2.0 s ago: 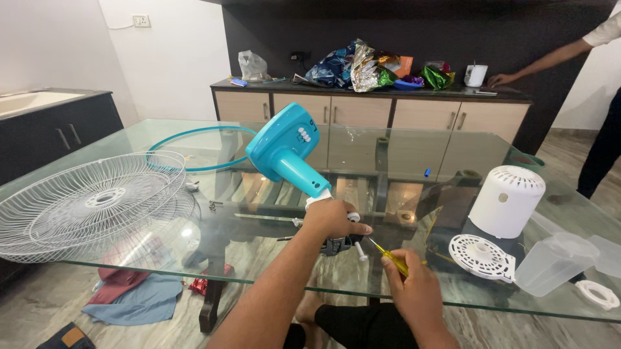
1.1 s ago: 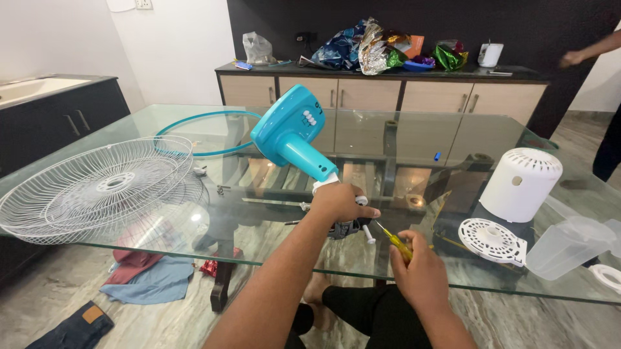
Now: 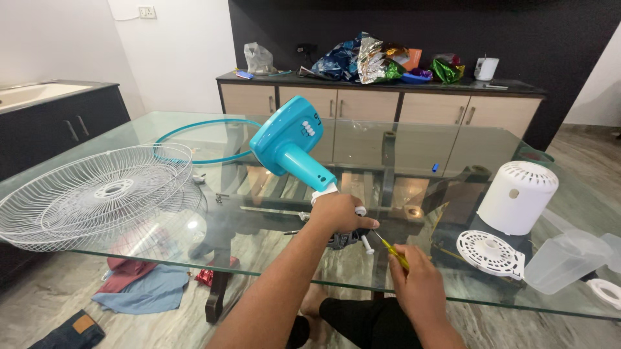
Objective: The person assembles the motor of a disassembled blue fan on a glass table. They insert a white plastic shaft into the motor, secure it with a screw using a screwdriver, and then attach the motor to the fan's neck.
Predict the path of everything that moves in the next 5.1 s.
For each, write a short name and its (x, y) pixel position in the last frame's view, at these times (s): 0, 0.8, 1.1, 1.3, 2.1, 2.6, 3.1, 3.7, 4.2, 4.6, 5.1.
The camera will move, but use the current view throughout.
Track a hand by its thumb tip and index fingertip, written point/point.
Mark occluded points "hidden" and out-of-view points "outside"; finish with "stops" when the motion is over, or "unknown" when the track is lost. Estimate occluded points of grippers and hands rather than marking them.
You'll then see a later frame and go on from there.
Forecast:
yellow-handled screwdriver: (395, 254) (384, 247) (394, 254) (394, 256) (388, 252) (389, 257) (390, 254) (394, 256) (384, 249) (391, 251) (395, 256)
right hand: (392, 257)/(399, 248) (383, 256)/(388, 248) (397, 248)/(387, 251) (389, 255)/(397, 250) (386, 257)/(391, 250) (393, 250)/(391, 251) (385, 257)/(388, 249) (389, 259)/(396, 251) (387, 250)/(388, 247) (403, 249)/(395, 248) (386, 252)/(396, 250)

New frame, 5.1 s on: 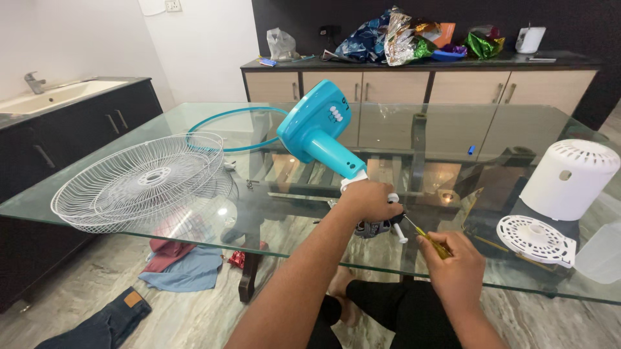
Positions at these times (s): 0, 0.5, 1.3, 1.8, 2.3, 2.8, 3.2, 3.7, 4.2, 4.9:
yellow-handled screwdriver: (431, 242) (430, 239) (427, 238) (435, 243) (429, 242) (428, 243) (422, 237) (417, 236) (418, 232) (416, 237)
right hand: (422, 238)/(432, 236) (424, 235)/(425, 242) (435, 230)/(435, 237) (430, 244)/(436, 232) (427, 245)/(428, 233) (420, 244)/(428, 241) (429, 240)/(420, 236) (417, 243)/(420, 232) (417, 237)/(419, 233) (413, 238)/(416, 238)

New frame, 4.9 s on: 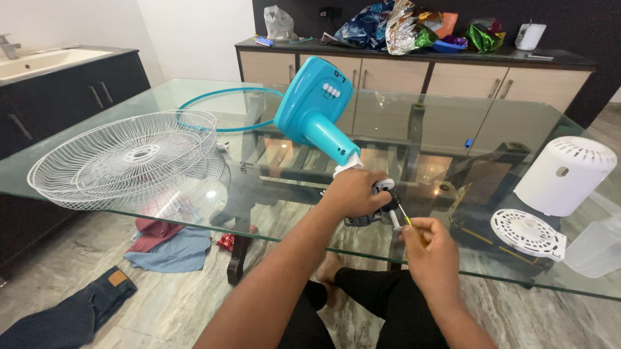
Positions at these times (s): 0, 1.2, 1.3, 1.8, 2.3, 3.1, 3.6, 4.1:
blue fan base with neck: (316, 118) (320, 119) (321, 120) (317, 122) (321, 121) (323, 125) (313, 131) (306, 130)
metal fan motor: (367, 210) (366, 213) (367, 214) (366, 216) (372, 214) (403, 213) (394, 219) (394, 225)
yellow-handled screwdriver: (410, 225) (405, 219) (405, 220) (407, 225) (431, 205) hidden hidden hidden
left hand: (385, 197)/(385, 182) (387, 199)/(386, 188) (387, 198)/(388, 187) (388, 199)/(386, 188) (391, 199)/(390, 185) (405, 186)/(401, 179) (344, 158)/(351, 161) (341, 157)/(347, 155)
right hand: (407, 226)/(409, 226) (404, 232)/(408, 217) (404, 231)/(408, 219) (405, 229)/(398, 220) (431, 208)/(434, 198) (378, 225)/(420, 187) (379, 236)/(420, 194) (385, 236)/(419, 203)

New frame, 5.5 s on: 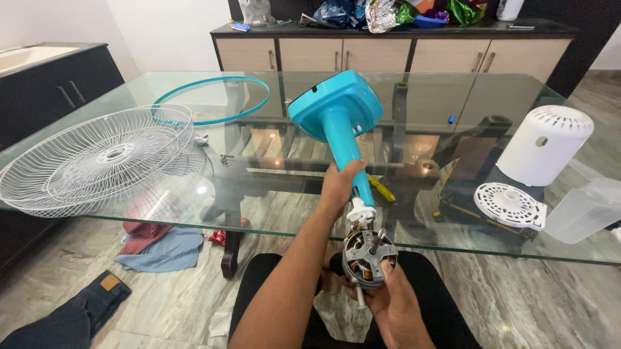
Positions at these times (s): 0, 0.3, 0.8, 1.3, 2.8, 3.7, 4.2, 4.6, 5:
blue fan base with neck: (338, 122) (341, 124) (342, 124) (335, 128) (310, 113) (310, 75) (301, 92) (304, 74) (290, 84)
metal fan motor: (370, 258) (363, 264) (355, 268) (371, 268) (415, 248) (437, 260) (432, 258) (415, 277) (407, 265)
left hand: (362, 162)/(359, 163) (359, 162)/(359, 165) (348, 159)/(358, 165) (334, 157)/(361, 164) (338, 139)/(347, 148) (364, 128)/(366, 127) (353, 138)/(358, 141) (357, 147)/(369, 129) (344, 143)/(351, 135)
right hand: (388, 259)/(363, 254) (378, 267)/(369, 258) (360, 278)/(377, 252) (357, 280)/(403, 248) (402, 282)/(465, 199) (442, 277)/(419, 241) (438, 271)/(434, 241) (448, 248)/(397, 247) (450, 258)/(424, 271)

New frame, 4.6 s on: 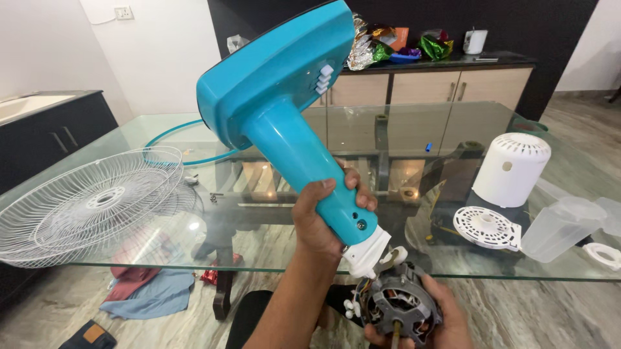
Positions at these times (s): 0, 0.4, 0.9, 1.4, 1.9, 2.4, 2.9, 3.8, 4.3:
blue fan base with neck: (278, 120) (267, 128) (267, 140) (263, 142) (276, 154) (268, 173) (261, 178) (255, 183) (251, 186)
metal fan motor: (398, 304) (393, 293) (394, 304) (391, 291) (379, 266) (377, 245) (387, 233) stops
left hand: (329, 182)/(340, 165) (319, 179)/(326, 170) (322, 187)/(325, 182) (316, 178)/(323, 179) (310, 180)/(322, 184) (310, 192)/(320, 198) (311, 195)/(326, 199) (318, 201)/(318, 203) (317, 207)/(317, 202)
right hand: (425, 273)/(380, 275) (431, 283)/(410, 297) (361, 323)/(398, 264) (366, 308)/(396, 259) (372, 291)/(379, 243) (376, 277)/(373, 227) (382, 260)/(390, 207) (386, 252)/(391, 224) (382, 255)/(392, 219)

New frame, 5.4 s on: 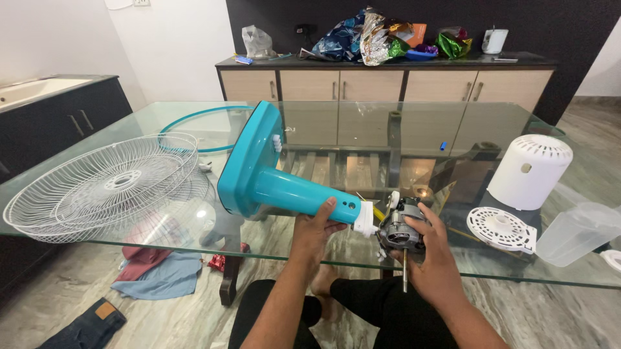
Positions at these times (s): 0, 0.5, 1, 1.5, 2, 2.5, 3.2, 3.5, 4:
right hand: (392, 254)/(409, 219) (393, 254)/(410, 217) (392, 254)/(410, 219) (393, 255)/(410, 220) (393, 256)/(410, 226) (393, 256)/(411, 228) (396, 256)/(411, 234) stops

